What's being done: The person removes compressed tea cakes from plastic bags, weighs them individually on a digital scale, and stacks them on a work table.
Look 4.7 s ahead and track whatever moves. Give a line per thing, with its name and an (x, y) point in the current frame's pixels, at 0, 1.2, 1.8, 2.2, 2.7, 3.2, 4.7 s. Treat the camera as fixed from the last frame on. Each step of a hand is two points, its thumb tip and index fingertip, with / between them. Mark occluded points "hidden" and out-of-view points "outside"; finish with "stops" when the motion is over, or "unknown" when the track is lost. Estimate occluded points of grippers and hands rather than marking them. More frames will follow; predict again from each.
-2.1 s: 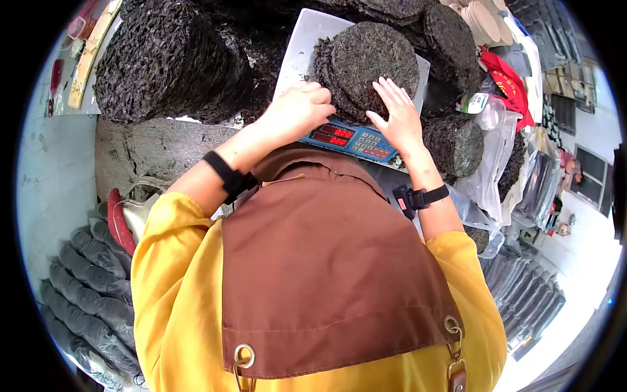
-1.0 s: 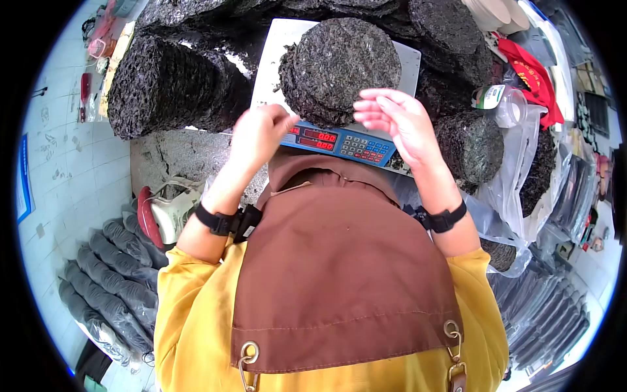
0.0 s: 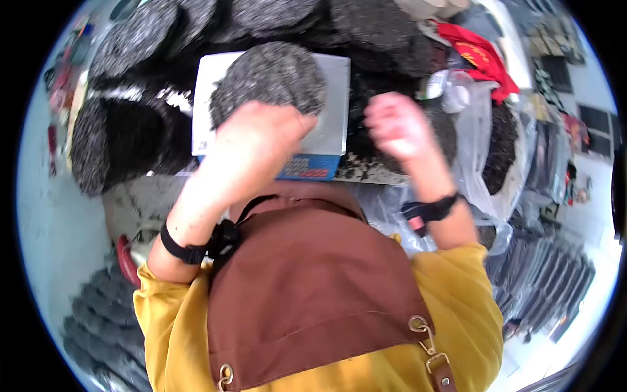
stack of dark round cakes: (269, 86) (356, 35) (87, 49) (132, 46) stops
dark round cake: (90, 145) (90, 145) (90, 145) (90, 145) (85, 106) (250, 109) (252, 115)
left hand: (285, 139)/(294, 124) (124, 176)/(90, 131) (105, 198)/(83, 166) (89, 182)/(82, 165) (53, 165)/(56, 149) (124, 165)/(78, 135) (137, 136)/(134, 121)
right hand: (356, 103)/(358, 109) (351, 57)/(345, 50) (99, 30)/(103, 29) (88, 43)/(98, 36) (287, 74)/(295, 59) (277, 109)/(290, 84) (457, 140)/(462, 125)

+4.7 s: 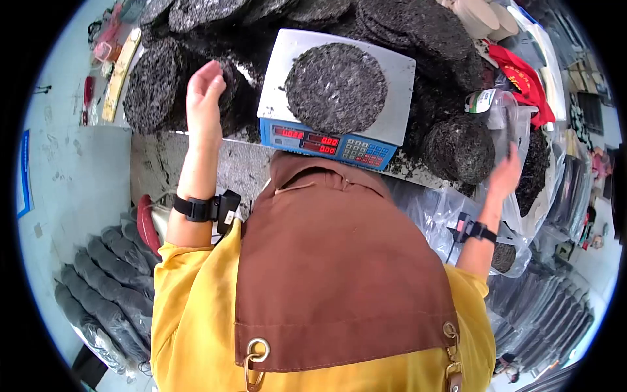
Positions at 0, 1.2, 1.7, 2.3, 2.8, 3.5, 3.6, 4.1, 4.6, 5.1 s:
dark round cake: hidden (288, 81) (334, 71) (284, 4) (339, 19) (347, 82) (341, 86) (341, 86) (341, 86) hidden
dark round cake: hidden hidden hidden (399, 77) (337, 95) (494, 132) (489, 122) (465, 148) hidden hidden
dark round cake: hidden hidden hidden hidden hidden hidden hidden hidden (514, 148) (330, 78)
dark round cake: (155, 86) (155, 86) (155, 86) (155, 86) (155, 86) (155, 86) (155, 86) (109, 69) (141, 83) (147, 79)
left hand: (219, 74)/(217, 61) (264, 91)/(269, 41) (306, 114)/(329, 81) (260, 52)/(257, 22) (268, 55)/(276, 31) (301, 95)/(330, 78) (304, 103)/(326, 74) (88, 97)/(92, 92) (122, 104)/(115, 103) (169, 73)/(153, 47)
right hand: (506, 155)/(512, 143) (416, 87)/(420, 65) (381, 91)/(387, 75) (423, 89)/(433, 81) (378, 91)/(388, 72) (500, 155)/(502, 148) (501, 148)/(504, 139) (451, 156)/(479, 147) (515, 170)/(519, 162) (357, 125)/(359, 99)

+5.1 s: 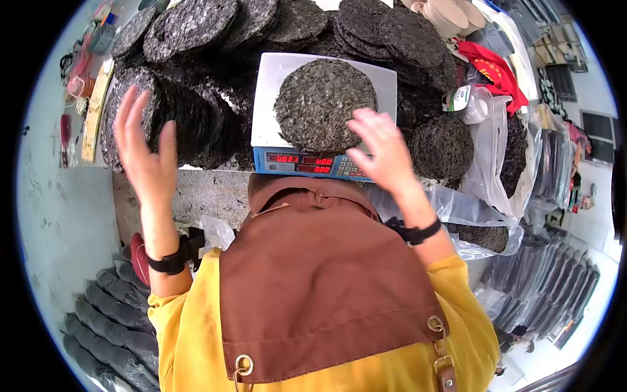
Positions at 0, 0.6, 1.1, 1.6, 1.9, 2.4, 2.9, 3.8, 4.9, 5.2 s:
dark round cake: (325, 103) (326, 104) (332, 6) (331, 16) (331, 16) (331, 16) (331, 16) (331, 16) (331, 16) hidden
dark round cake: (132, 118) (132, 118) (132, 118) (134, 124) (259, 73) (321, 115) (321, 115) hidden hidden hidden
dark round cake: hidden hidden hidden (443, 145) (443, 145) (499, 143) (336, 57) (345, 104) (444, 5) (340, 19)
dark round cake: hidden hidden hidden hidden hidden hidden (397, 96) (439, 144) hidden hidden
left hand: (167, 114)/(147, 85) (285, 116)/(272, 100) (149, 135)/(114, 102) (116, 144)/(110, 120) (266, 106)/(281, 81) (362, 144)/(374, 94) (323, 88)/(317, 59) (181, 63)/(193, 51) (157, 162)/(131, 126) (152, 159)/(133, 126)
right hand: (355, 146)/(355, 120) (373, 79)/(377, 74) (354, 19)/(352, 21) (435, 152)/(461, 139) (438, 166)/(457, 148) (496, 161)/(499, 156) (405, 114)/(406, 92) (490, 121)/(490, 114) (451, 33)/(444, 27) (359, 30)/(355, 32)

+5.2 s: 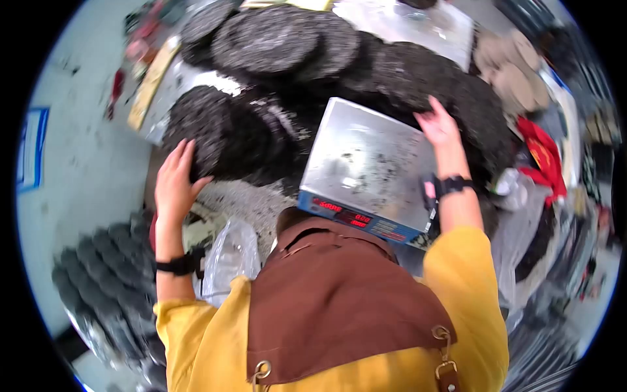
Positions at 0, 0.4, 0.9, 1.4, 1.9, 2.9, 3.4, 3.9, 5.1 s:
dark round cake: (199, 127) (181, 108) (387, 176) (387, 176) (387, 176) hidden hidden hidden hidden
dark round cake: hidden (469, 221) (469, 221) (463, 171) (375, 134) (384, 167) (399, 61) (371, 53) (371, 53)
dark round cake: hidden hidden hidden hidden (486, 183) (463, 228) hidden hidden hidden
dark round cake: hidden (203, 133) (203, 133) (203, 133) (203, 133) (203, 133) (203, 133) (192, 123) (412, 173)
left hand: (204, 175)/(191, 139) (174, 161)/(172, 139) (336, 160)/(322, 137) (432, 249)/(468, 219) (353, 156)/(357, 141) (344, 141)/(338, 119) (219, 177)/(195, 132) (184, 160)/(177, 136) (383, 195)/(387, 163)
right hand: (432, 96)/(427, 94) (473, 219)/(493, 213) (465, 249)/(480, 237) (471, 246)/(480, 219) (488, 225)/(498, 207) (456, 190)/(458, 180) (424, 83)/(423, 76) (457, 169)/(466, 158) (453, 211)/(452, 201)

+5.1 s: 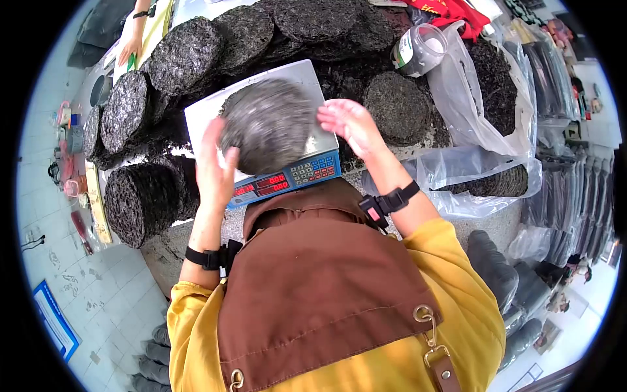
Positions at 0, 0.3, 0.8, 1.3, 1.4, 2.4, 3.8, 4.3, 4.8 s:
dark round cake: (269, 127) (254, 135) (254, 135) (254, 135) (254, 135) hidden hidden hidden hidden
dark round cake: (397, 108) (397, 108) (411, 63) (179, 128) (181, 133) (187, 164) hidden hidden hidden
dark round cake: hidden hidden hidden (244, 74) (343, 68) (406, 84) (258, 109) (241, 131) (237, 86)
left hand: (237, 151)/(220, 125) (248, 172)/(241, 138) (184, 184)/(173, 166) (186, 134)/(187, 111) (163, 144)/(167, 128) (178, 167)/(125, 127) (196, 150)/(199, 122) (179, 156)/(161, 142) (180, 146)/(161, 136)
right hand: (335, 109)/(334, 102) (379, 129)/(390, 102) (441, 97)/(440, 78) (256, 107)/(251, 79) (386, 85)/(387, 70) (420, 112)/(421, 93) (299, 101)/(292, 79) (425, 104)/(439, 96) (275, 66)/(282, 53)

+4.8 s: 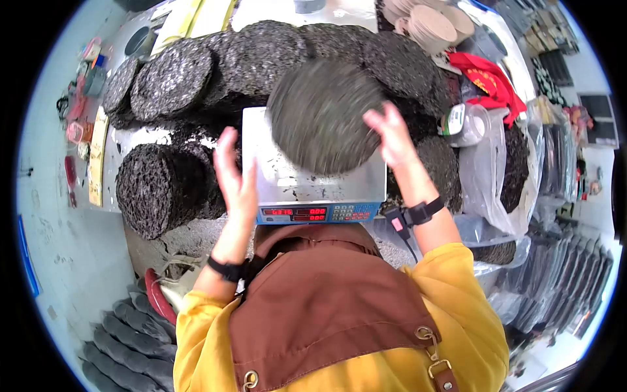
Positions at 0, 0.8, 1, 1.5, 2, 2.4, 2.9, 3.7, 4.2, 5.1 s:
dark round cake: (326, 116) (373, 53) (373, 53) (373, 53) (373, 53) hidden hidden hidden hidden hidden
dark round cake: (145, 191) (143, 186) (116, 180) (330, 154) (330, 154) (330, 154) (330, 154) (330, 154) (330, 154) hidden
dark round cake: (436, 171) (436, 171) (436, 171) (456, 167) (449, 168) (452, 196) (454, 174) (400, 148) (436, 145) (333, 149)
dark round cake: hidden hidden (147, 189) (147, 189) (147, 189) (147, 189) (147, 189) (147, 189) (270, 128) (292, 158)
left hand: (250, 155)/(228, 134) (155, 210)/(143, 189) (116, 205)/(107, 196) (283, 162)/(261, 146) (427, 226)/(455, 186) (430, 253)/(452, 204) (404, 202)/(409, 169) (172, 220)/(144, 190) (219, 148)/(221, 138) (325, 220)/(300, 159)
right hand: (368, 112)/(370, 98) (424, 187)/(445, 170) (415, 198)/(436, 177) (460, 196)/(466, 184) (456, 220)/(463, 187) (443, 234)/(457, 203) (444, 201)/(462, 183) (399, 189)/(408, 172) (432, 191)/(451, 171) (329, 218)/(326, 161)

